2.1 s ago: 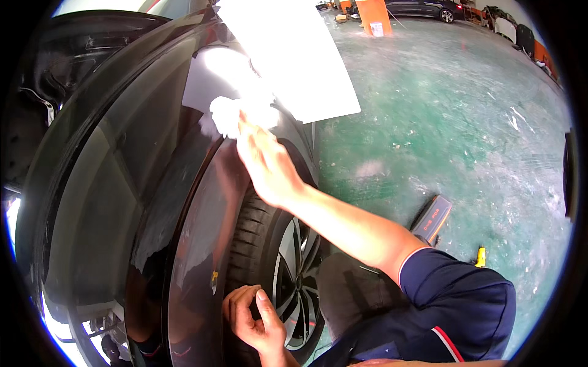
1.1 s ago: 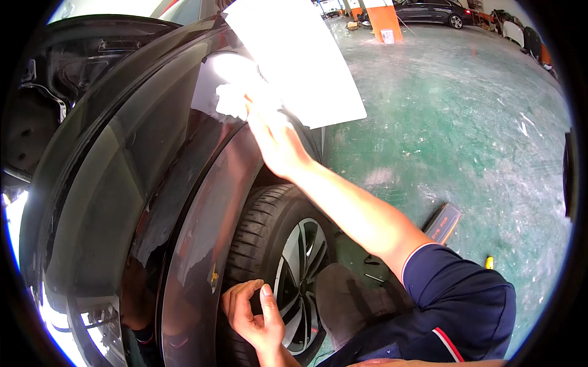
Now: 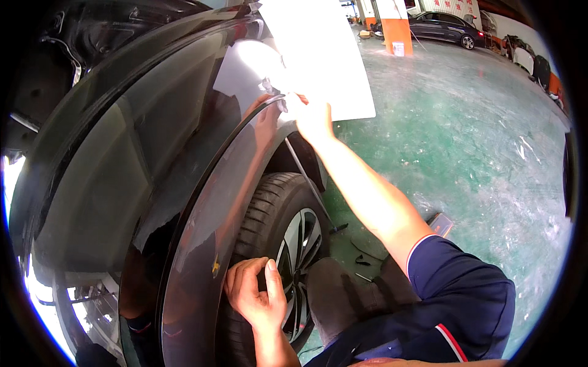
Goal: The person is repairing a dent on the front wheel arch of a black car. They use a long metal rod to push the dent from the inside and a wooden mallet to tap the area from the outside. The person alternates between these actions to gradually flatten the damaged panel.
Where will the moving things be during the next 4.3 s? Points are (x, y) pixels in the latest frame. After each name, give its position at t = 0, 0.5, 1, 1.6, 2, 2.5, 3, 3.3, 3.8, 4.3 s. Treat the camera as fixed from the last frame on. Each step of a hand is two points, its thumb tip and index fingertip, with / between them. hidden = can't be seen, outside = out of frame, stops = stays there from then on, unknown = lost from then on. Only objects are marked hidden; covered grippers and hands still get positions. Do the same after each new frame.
white cloth: (290, 106) (445, 241) (462, 312) (465, 312) (468, 311) (462, 304) stops
long metal rod with black T-handle: (309, 183) (309, 183) (309, 183) (314, 192) (313, 196) (315, 197) (319, 198) (310, 198) (316, 189) (344, 182)
left hand: (267, 266)/(265, 264) (254, 274)/(258, 270) (281, 164)/(273, 159) (281, 139)/(291, 143) (283, 139)/(293, 146) (278, 139)/(289, 144) (277, 138)/(289, 143) (276, 138)/(286, 144) (289, 139)/(296, 146) (293, 140)/(302, 146)
right hand: (291, 95)/(291, 92) (446, 250)/(451, 248) (445, 314)/(445, 313) (452, 307)/(452, 307) (457, 307)/(458, 304) (421, 245)/(422, 234) (347, 249)/(350, 237) (341, 244)/(342, 234) (356, 231)/(357, 229) (400, 209)/(404, 206)

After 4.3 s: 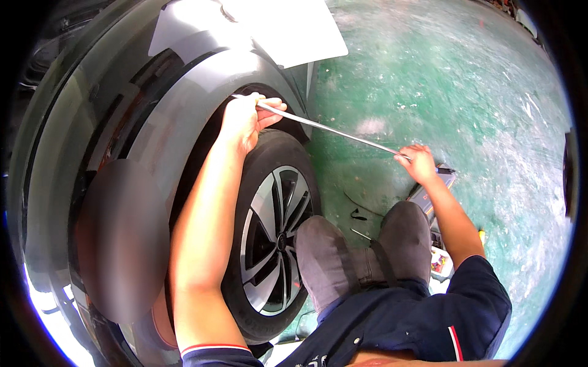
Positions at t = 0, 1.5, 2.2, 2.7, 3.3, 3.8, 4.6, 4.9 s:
long metal rod with black T-handle: (329, 129) (332, 155) (324, 158) (325, 151) (322, 156) (328, 158) stops
left hand: (255, 91)/(268, 95) (255, 74)/(257, 78) (241, 72)/(246, 83) (242, 72)/(249, 85) (245, 72)/(246, 85) stops
right hand: (397, 160)/(402, 156) (383, 215)/(388, 215) (381, 213)/(391, 210) (390, 211)/(399, 207) (387, 215)/(394, 213) (389, 218)/(396, 216) (392, 216)/(402, 212) (387, 217)/(396, 214)

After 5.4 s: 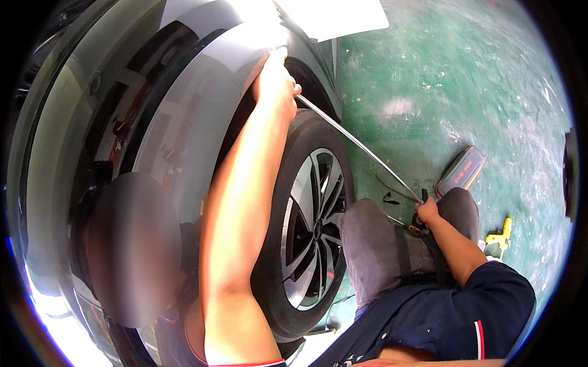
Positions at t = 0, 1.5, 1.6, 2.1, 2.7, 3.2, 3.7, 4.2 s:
long metal rod with black T-handle: (359, 144) (360, 145) (360, 145) (361, 148) (348, 150) (360, 144) (361, 143) (352, 147)
right hand: (416, 205)/(424, 203) (419, 209)/(428, 207) (421, 208)/(429, 206) (418, 210)/(426, 208) (395, 216)/(403, 214) (417, 208)/(424, 206) (420, 208)/(427, 206) (406, 211)/(412, 209)

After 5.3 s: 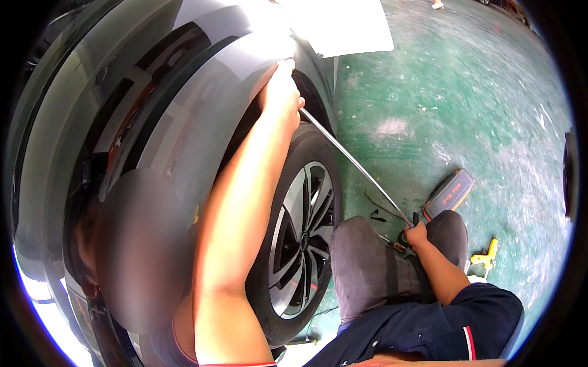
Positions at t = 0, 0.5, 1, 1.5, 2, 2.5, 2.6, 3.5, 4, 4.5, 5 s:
long metal rod with black T-handle: (356, 162) (343, 167) (339, 166) (342, 167) (353, 163) (347, 167) (341, 169) (349, 164) (353, 166) (356, 165) (342, 167)
left hand: (289, 63)/(285, 76) (291, 61)/(288, 72) (293, 59)/(291, 68) (289, 61)/(285, 68) (289, 63)/(287, 74) (289, 61)/(288, 71) (289, 61)/(287, 68) stops
right hand: (405, 227)/(413, 226) (389, 230)/(395, 230) (379, 231)/(384, 230) (382, 229)/(389, 227) (404, 225)/(412, 223) (392, 232)/(400, 230) (384, 234)/(392, 233) (388, 230)/(396, 229) (400, 230)/(408, 228) (403, 231)/(410, 229) (393, 228)/(400, 227)

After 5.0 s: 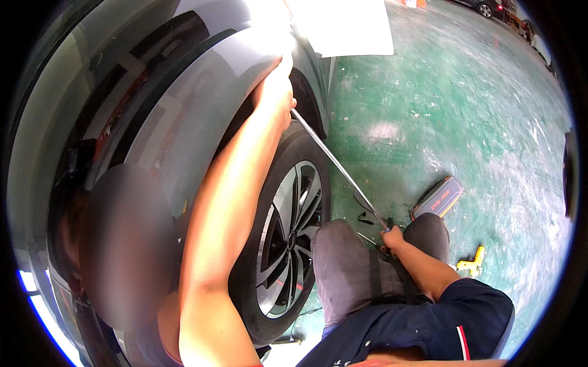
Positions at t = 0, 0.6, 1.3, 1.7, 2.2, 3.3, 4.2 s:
long metal rod with black T-handle: (340, 168) (354, 164) (340, 167) (353, 165) (348, 169) (345, 168) (344, 160)
left hand: (297, 51)/(294, 61) (296, 56)/(296, 71) (299, 54)/(294, 66) (297, 55)/(297, 71) (293, 51)/(291, 66) (297, 50)/(290, 62) (291, 86)/(298, 100)
right hand: (385, 233)/(392, 232) (398, 230)/(405, 230) (378, 231)/(385, 231) (395, 230)/(403, 229) (380, 235)/(387, 234) (382, 235)/(388, 234) (419, 208)/(423, 203)

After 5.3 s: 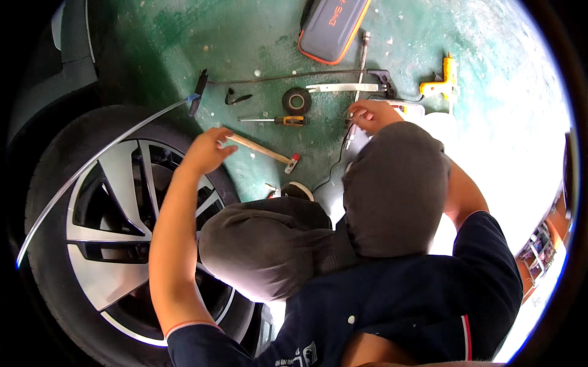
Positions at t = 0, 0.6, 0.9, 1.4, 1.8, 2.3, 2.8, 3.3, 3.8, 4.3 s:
wooden-handled mallet: (263, 150) (270, 143) (332, 91) (419, 79) (409, 79) (458, 104) (447, 124) (448, 228) outside hidden
red tap-down pen: hidden (269, 195) (269, 195) (269, 195) (269, 195) (269, 195) (271, 195) (281, 237) outside hidden
clear plastic box of colorful tabs: (404, 112) (404, 112) (404, 112) (404, 112) (394, 120) (416, 125) (394, 145) stops
left hand: (235, 148)/(232, 132) (261, 149)/(262, 141) (307, 94)/(304, 83) (230, 64)/(227, 76) (200, 120)/(206, 125) (253, 247)/(257, 252) (272, 205)/(264, 197) (285, 238)/(282, 231) outside unknown
right hand: (358, 120)/(353, 113) (399, 107)/(394, 99) (354, 94)/(351, 59) (436, 113)/(430, 100) (419, 117)/(426, 112) (437, 142)/(440, 133) (427, 161)/(427, 153) (434, 257)/(435, 253) outside outside

